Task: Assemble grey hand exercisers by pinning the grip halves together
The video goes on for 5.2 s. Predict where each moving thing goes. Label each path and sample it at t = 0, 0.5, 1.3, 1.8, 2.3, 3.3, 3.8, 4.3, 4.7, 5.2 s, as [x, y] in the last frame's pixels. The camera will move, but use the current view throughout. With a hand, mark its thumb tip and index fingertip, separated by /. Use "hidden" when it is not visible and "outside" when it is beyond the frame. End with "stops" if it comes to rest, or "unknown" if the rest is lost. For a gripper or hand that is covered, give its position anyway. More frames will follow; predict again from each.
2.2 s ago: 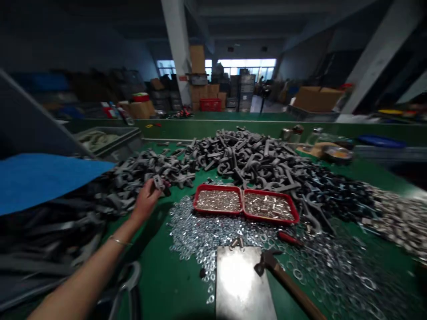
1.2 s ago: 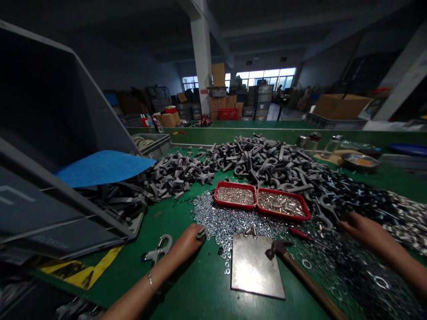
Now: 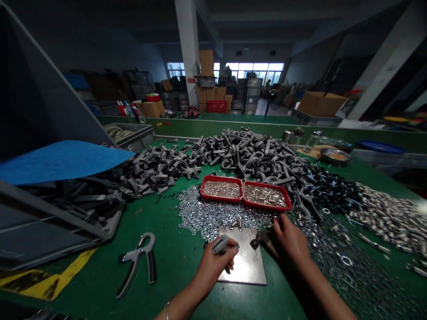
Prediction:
grey T-shaped grip half: [221, 246] [221, 240] [229, 257] [234, 247] [242, 270] [244, 269] [244, 265] [246, 257] [248, 248] [244, 246]
steel coil spring: hidden hidden [244, 251] [255, 253] [254, 256] [235, 251] [235, 251] [237, 242] [239, 232] [233, 232]
left hand: [239, 248]/[236, 247] [240, 241]/[238, 240] [236, 260]/[239, 250] [232, 255]/[238, 238] [249, 282]/[247, 263] [246, 252]/[249, 262] [245, 254]/[245, 253] [248, 244]/[249, 250] [248, 232]/[249, 245] [242, 231]/[246, 242]
right hand: [271, 221]/[276, 223] [265, 218]/[269, 225] [250, 247]/[249, 249] [254, 252]/[252, 250] [250, 256]/[248, 256] [289, 309]/[284, 308] [252, 263]/[247, 268] [263, 273]/[254, 255] [332, 208]/[336, 207] [292, 251]/[290, 244]

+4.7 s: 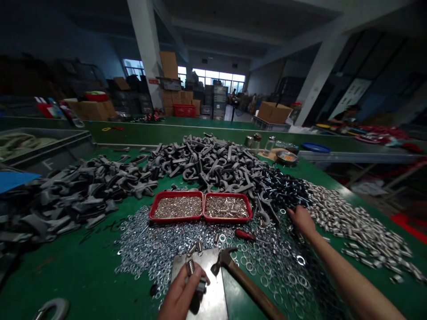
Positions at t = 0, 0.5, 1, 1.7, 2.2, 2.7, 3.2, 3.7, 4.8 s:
grey T-shaped grip half: [199, 286] [193, 288] outside outside outside outside outside outside [188, 280]
steel coil spring: [190, 267] [181, 270] [174, 297] outside [173, 305] [174, 309] outside [179, 304] [203, 267]
adjusting screw with black knob: hidden [236, 273] outside outside outside outside outside outside [196, 295]
left hand: [200, 265]/[204, 278] [188, 269]/[198, 278] [182, 307]/[190, 314] outside [180, 315]/outside outside outside [183, 312]/[190, 311] [218, 206]/[217, 201]
right hand: [286, 208]/[289, 206] [249, 275]/[247, 265] outside outside outside outside outside outside unknown

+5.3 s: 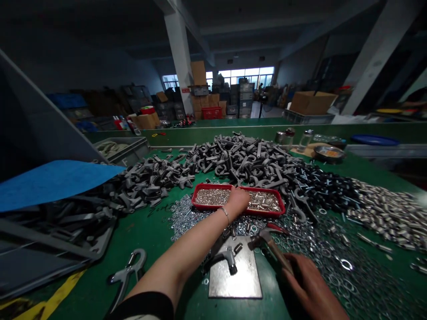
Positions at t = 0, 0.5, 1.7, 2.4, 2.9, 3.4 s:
grey T-shaped grip half: [225, 255] [225, 255] [231, 261] [229, 262] [243, 264] [258, 266]
steel coil spring: [238, 248] [238, 248] [238, 248] [238, 252] [248, 252] [257, 253]
claw hammer with wooden handle: [280, 258] hidden [284, 277] [263, 253] [265, 244] [265, 244]
left hand: [251, 202]/[249, 195] [241, 204]/[243, 204] [236, 250]/[232, 250] [236, 278]/[224, 240] [234, 189]/[238, 187] [234, 172]/[238, 169]

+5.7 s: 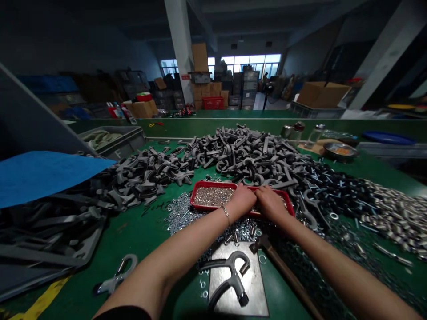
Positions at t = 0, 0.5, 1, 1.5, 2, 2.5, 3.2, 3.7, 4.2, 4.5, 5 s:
grey T-shaped grip half: [233, 282] [233, 282] [237, 282] [237, 285] [238, 284] [238, 285] [238, 286] [240, 289] [230, 278] stops
grey hooked grip half: [228, 262] [241, 259] [241, 250] [238, 250] [240, 252] [234, 251] [236, 252] [255, 281] [248, 286] [249, 292] [249, 307]
steel coil spring: [244, 268] [244, 268] [245, 268] [245, 267] [245, 267] hidden hidden [237, 261] stops
adjusting screw with black knob: [243, 300] [243, 300] [244, 299] [243, 301] [244, 298] [244, 297] [244, 299] [225, 282] hidden hidden hidden
claw hammer with wooden handle: [283, 268] [283, 268] [283, 268] [283, 268] [279, 273] [257, 303] [264, 299] [295, 310] stops
red-handled pick tool: [284, 236] [284, 236] [284, 236] [284, 236] [284, 236] [284, 236] [284, 236] [281, 233] [277, 249] [265, 251] [239, 250]
right hand: [257, 198]/[256, 199] [266, 227]/[263, 231] [254, 260]/[254, 267] [255, 262]/[250, 265] [281, 278]/[283, 279] [259, 298]/[263, 303] [263, 293]/[264, 308] [291, 240]/[290, 243] [266, 250]/[265, 253] [252, 254]/[251, 257] [236, 260]/[241, 257]

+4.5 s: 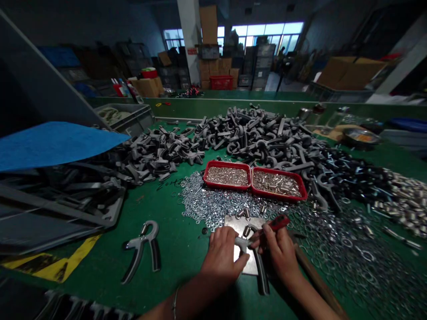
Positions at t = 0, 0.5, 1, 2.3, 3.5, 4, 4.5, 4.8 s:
grey hooked grip half: [258, 258] [258, 268] [258, 254] [256, 246] [255, 241] [257, 254] [257, 253] [261, 255]
red-handled pick tool: [278, 224] [254, 221] [281, 224] [310, 204] stops
left hand: [243, 254]/[240, 241] [243, 258]/[240, 241] [244, 256]/[239, 242] [224, 174]/[223, 170] [233, 239]/[235, 240] [235, 253]/[237, 253] [254, 263]/[255, 264] [251, 252]/[251, 255]
right hand: [265, 226]/[264, 229] [251, 228]/[255, 227] [267, 229]/[266, 230] [241, 181]/[243, 183] [254, 245]/[250, 249] [277, 262]/[266, 248] [260, 289]/[262, 265] [262, 287]/[264, 263]

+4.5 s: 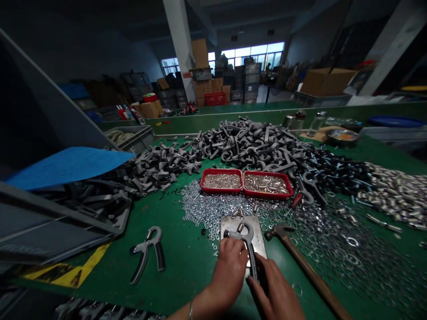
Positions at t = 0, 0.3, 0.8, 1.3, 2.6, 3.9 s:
grey T-shaped grip half: [237, 236] [237, 240] [236, 245] [237, 244] [231, 241] [236, 239]
claw hammer with wooden handle: [300, 261] [300, 261] [300, 261] [300, 261] [273, 246] [275, 248]
left hand: [248, 255]/[249, 256] [243, 244]/[244, 247] [239, 233]/[241, 236] [238, 234]/[238, 237] [218, 181]/[216, 175] [240, 216]/[244, 212]
right hand: [253, 277]/[254, 255] [255, 274]/[255, 253] [254, 274]/[253, 254] [254, 275]/[253, 254] [281, 262]/[277, 258] [271, 250]/[270, 261]

